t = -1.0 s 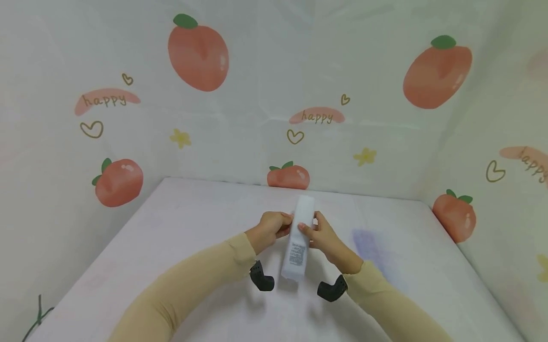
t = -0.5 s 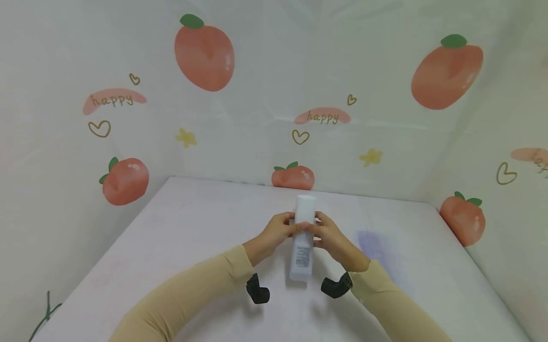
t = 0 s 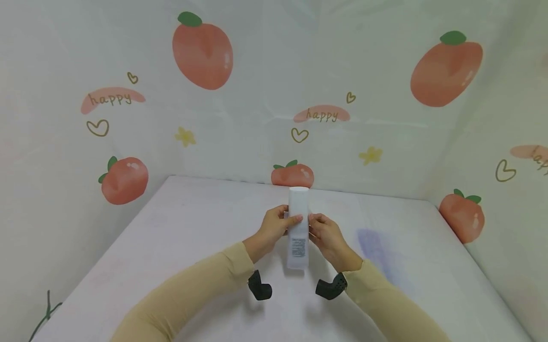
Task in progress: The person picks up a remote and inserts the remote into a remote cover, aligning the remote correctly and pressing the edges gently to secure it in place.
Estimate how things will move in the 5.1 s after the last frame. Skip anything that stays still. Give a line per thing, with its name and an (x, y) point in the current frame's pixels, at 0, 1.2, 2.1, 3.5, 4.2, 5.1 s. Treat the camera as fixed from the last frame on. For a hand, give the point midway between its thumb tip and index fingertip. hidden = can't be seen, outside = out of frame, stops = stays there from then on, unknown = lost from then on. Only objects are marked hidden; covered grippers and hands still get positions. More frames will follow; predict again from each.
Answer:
white remote control in translucent cover: (298, 229) (297, 224) (304, 232) (303, 228) (297, 228) (301, 240)

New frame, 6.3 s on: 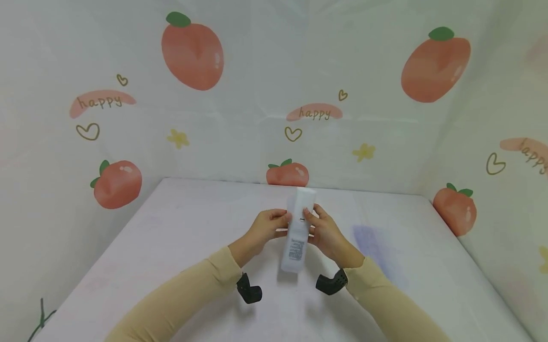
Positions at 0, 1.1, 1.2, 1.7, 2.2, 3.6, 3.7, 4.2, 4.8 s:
white remote control in translucent cover: (298, 230) (292, 239) (290, 239) (295, 236) (294, 233) (291, 238) (292, 239) (289, 230) (294, 230)
right hand: (297, 206) (291, 218) (290, 219) (296, 216) (300, 209) (298, 213) (297, 215) (295, 206) (295, 208)

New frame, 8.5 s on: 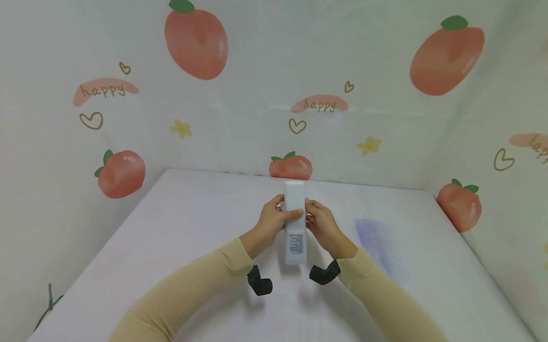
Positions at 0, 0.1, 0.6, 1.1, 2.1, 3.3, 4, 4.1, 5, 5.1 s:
white remote control in translucent cover: (295, 222) (294, 222) (296, 227) (297, 224) (296, 229) (289, 234) (294, 236) (293, 235) (288, 229) (288, 228)
left hand: (296, 205) (296, 206) (293, 204) (290, 200) (285, 195) (274, 194) (280, 196) (279, 196) (283, 187) (283, 187)
right hand: (302, 203) (303, 200) (301, 206) (301, 203) (296, 207) (286, 203) (292, 205) (291, 205) (292, 199) (293, 198)

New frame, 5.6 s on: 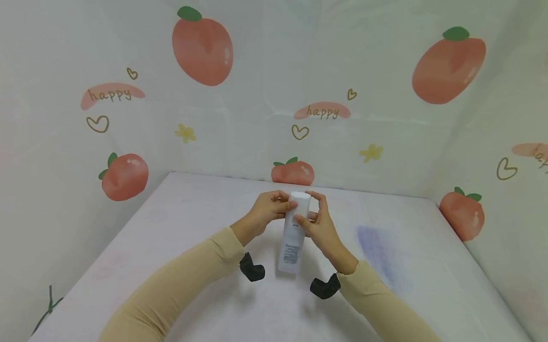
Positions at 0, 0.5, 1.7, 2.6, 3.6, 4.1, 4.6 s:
white remote control in translucent cover: (294, 233) (297, 232) (297, 244) (300, 242) (298, 239) (295, 240) (295, 235)
left hand: (292, 203) (294, 201) (297, 211) (300, 212) (289, 197) (290, 203) (294, 203)
right hand: (298, 204) (306, 201) (305, 213) (316, 203) (300, 223) (296, 224) (303, 217)

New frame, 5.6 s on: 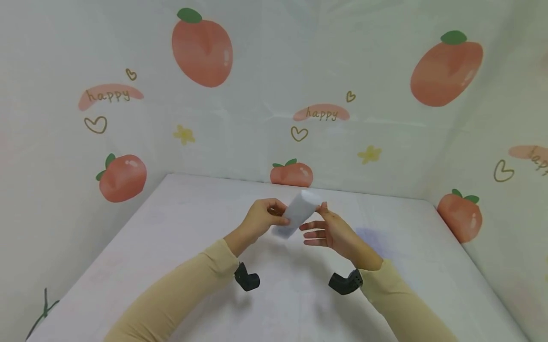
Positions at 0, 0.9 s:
white remote control in translucent cover: (296, 214) (300, 226)

